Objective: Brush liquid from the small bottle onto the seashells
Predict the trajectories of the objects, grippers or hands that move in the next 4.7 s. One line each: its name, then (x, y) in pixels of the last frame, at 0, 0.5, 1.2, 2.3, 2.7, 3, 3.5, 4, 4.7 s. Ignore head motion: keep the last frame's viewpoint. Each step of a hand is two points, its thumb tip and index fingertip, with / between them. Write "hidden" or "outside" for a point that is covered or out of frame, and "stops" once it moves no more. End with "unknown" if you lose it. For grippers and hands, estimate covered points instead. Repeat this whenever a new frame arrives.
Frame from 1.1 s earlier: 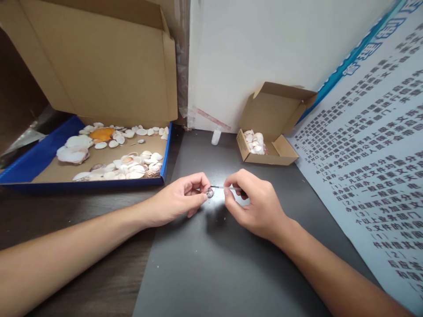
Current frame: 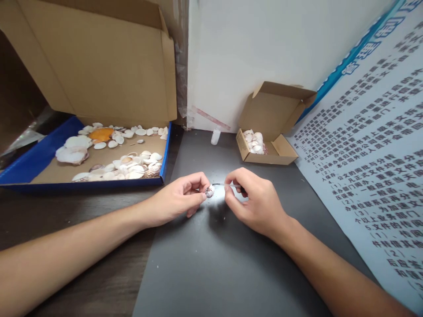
small black-capped brush: (229, 185) (226, 191) (227, 188) (230, 188) (230, 187) (228, 188) stops

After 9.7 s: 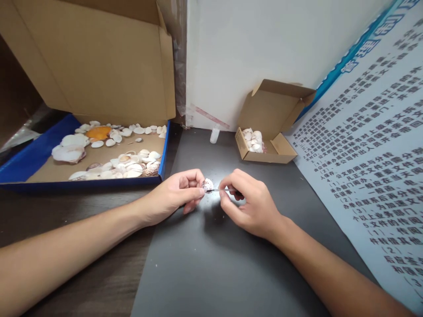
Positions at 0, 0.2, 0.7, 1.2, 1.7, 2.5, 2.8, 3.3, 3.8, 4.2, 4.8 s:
small black-capped brush: (223, 190) (229, 187) (229, 188) (225, 191) (228, 185) (223, 187) (221, 188) (227, 182) (222, 185) (227, 181) (228, 181)
right hand: (225, 192)/(224, 193) (229, 190)/(230, 192) (229, 192)/(230, 194) (225, 193)/(224, 196) (229, 190)/(229, 192) (224, 191)/(220, 193) (223, 190)/(218, 192) (227, 184)/(222, 185) (224, 189)/(219, 189) (228, 185)/(222, 185) (230, 184)/(224, 184)

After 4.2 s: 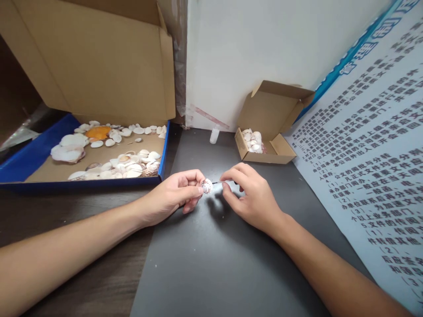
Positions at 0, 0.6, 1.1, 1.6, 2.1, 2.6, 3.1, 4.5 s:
small ribbed seashell: (207, 186) (207, 186) (206, 189) (206, 188) (205, 189) (205, 190) (203, 191) (201, 192)
small black-capped brush: (227, 181) (228, 181) (225, 184) (225, 185) (224, 183) (222, 185) (222, 185) (222, 190)
right hand: (228, 185)/(222, 185) (229, 184)/(224, 185) (227, 187)/(221, 188) (227, 188)/(222, 190) (225, 187)/(219, 187) (224, 187)/(217, 187) (225, 188)/(218, 188) (224, 192)/(219, 195)

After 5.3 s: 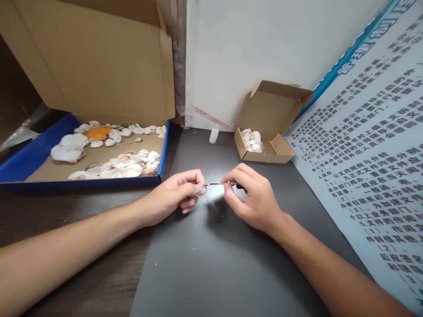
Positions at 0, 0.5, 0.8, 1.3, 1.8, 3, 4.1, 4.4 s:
small black-capped brush: (225, 184) (221, 187) (219, 187) (223, 184) (221, 187) (218, 190) (223, 188) (225, 184)
right hand: (228, 186)/(223, 189) (222, 189)/(217, 192) (221, 190)/(215, 193) (226, 186)/(221, 189) (221, 190)/(216, 192) (220, 193)/(216, 195) (224, 190)/(220, 191) (226, 187)/(222, 188)

